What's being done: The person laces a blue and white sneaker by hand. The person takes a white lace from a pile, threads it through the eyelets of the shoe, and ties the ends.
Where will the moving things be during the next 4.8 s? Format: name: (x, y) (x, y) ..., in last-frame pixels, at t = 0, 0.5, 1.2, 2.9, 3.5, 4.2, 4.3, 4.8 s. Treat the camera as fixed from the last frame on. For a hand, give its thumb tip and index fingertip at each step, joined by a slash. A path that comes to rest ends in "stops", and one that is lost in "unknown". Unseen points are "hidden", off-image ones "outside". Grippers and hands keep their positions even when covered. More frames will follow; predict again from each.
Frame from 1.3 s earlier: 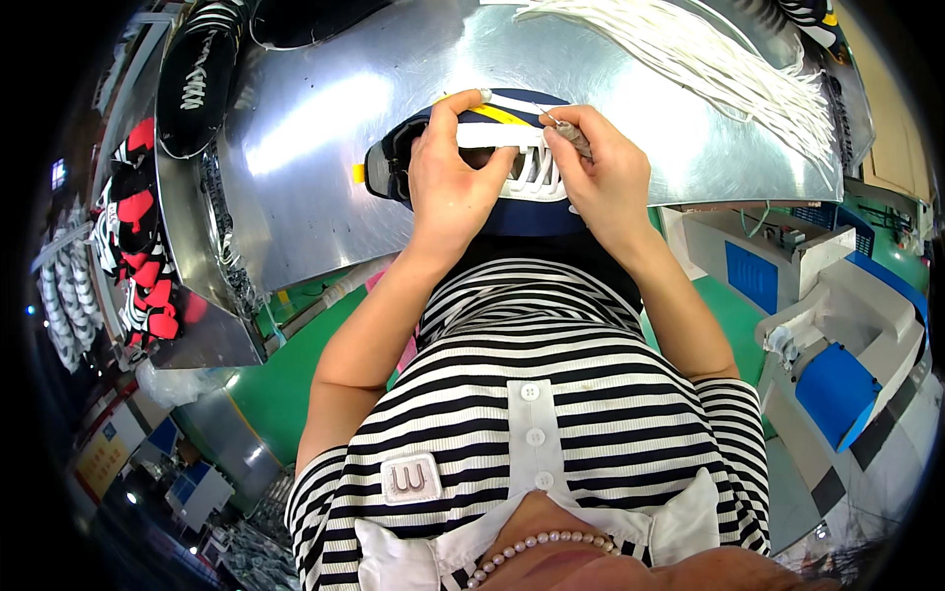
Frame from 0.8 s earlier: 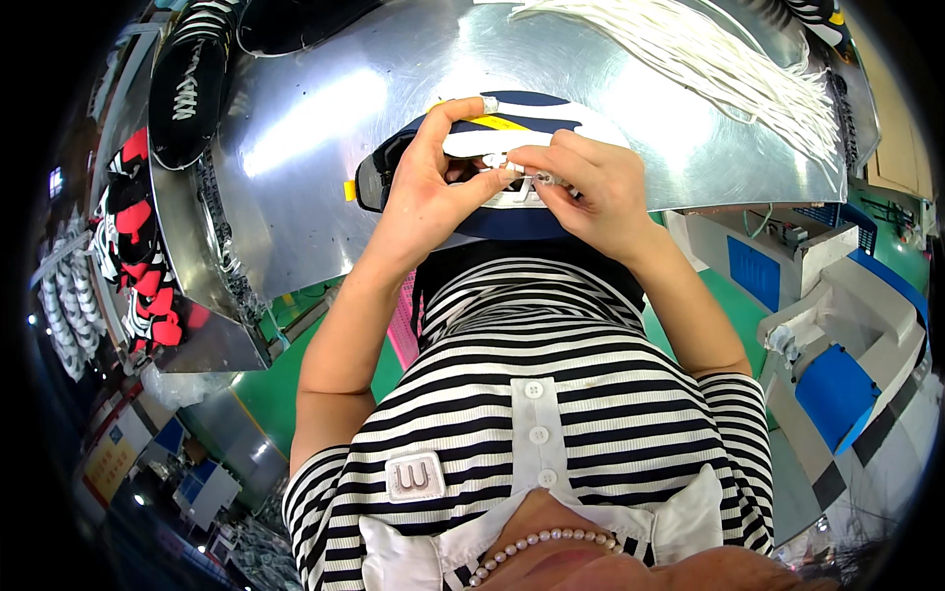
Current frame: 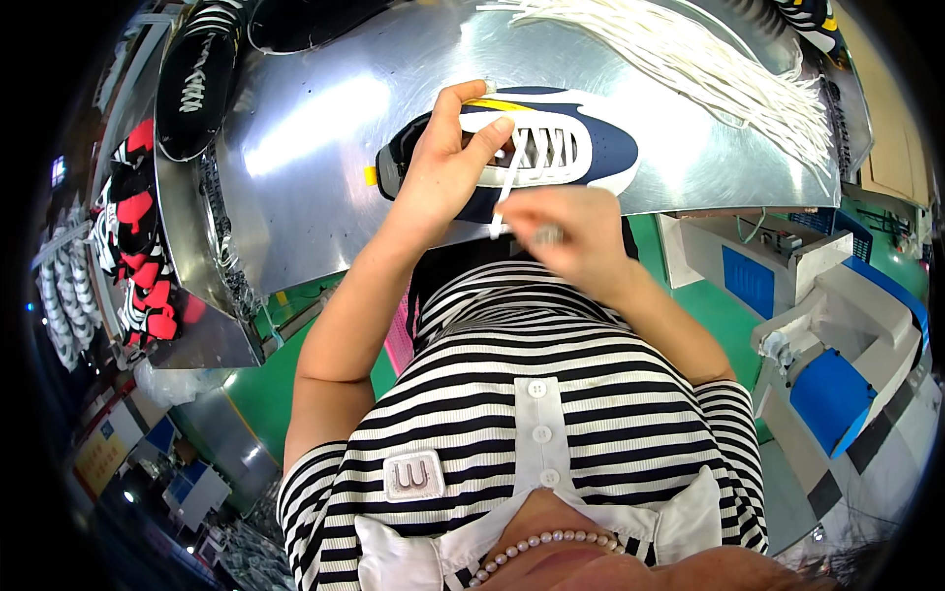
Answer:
blue and white sneaker upper: (509, 155) (491, 157) (497, 158) (499, 174) (490, 172) (501, 157) (502, 156) (493, 156)
white shoelace: (524, 157) (527, 157) (531, 145) (532, 169) (512, 164) (499, 148) (501, 145) (522, 145)
metal lacing hook tool: (548, 233) (523, 205) (511, 229) (555, 141) (502, 186) (564, 204) (573, 204) hidden
left hand: (506, 121)/(490, 90) (487, 196)/(480, 166) (508, 185)/(492, 161) (478, 207)/(488, 198) (483, 178)/(455, 123) (473, 152)/(464, 105) (470, 147)/(461, 101) (430, 208)/(407, 174)
right hand: (505, 242)/(496, 228) (525, 195)/(531, 193) (552, 203)/(564, 190) (572, 118)/(570, 113) (523, 140)/(533, 122) (529, 139)/(536, 127) (529, 137)/(539, 126) (550, 100)/(549, 96)

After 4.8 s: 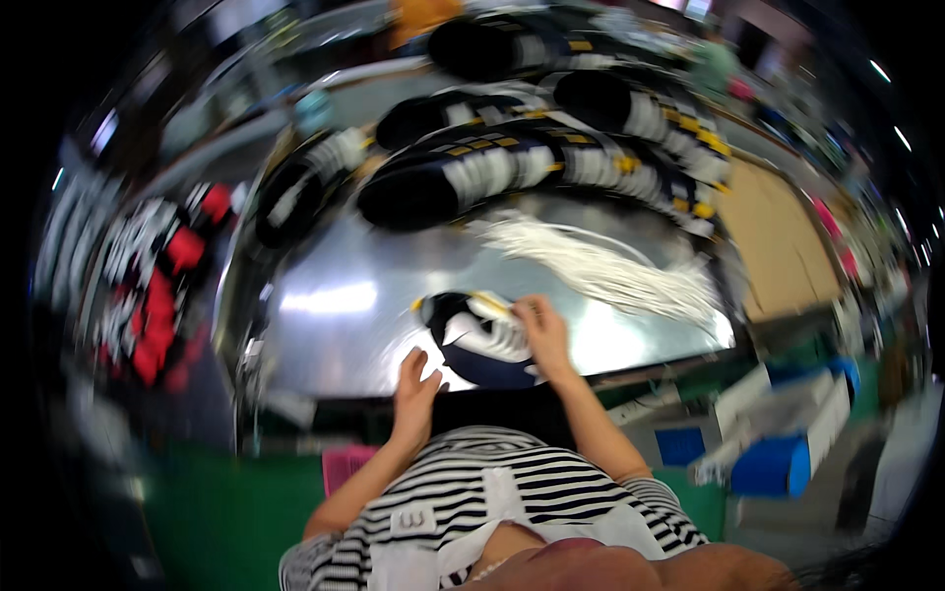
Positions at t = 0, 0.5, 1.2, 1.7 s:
blue and white sneaker upper: (481, 338) (283, 258) (285, 218) (285, 218)
left hand: (434, 366)/(420, 342) (323, 250)/(310, 242) (341, 257)/(346, 263) (473, 442)/(482, 461)
right hand: (520, 306)/(518, 304) (502, 275)/(499, 271) (532, 283)/(529, 267) (545, 464)/(544, 457)

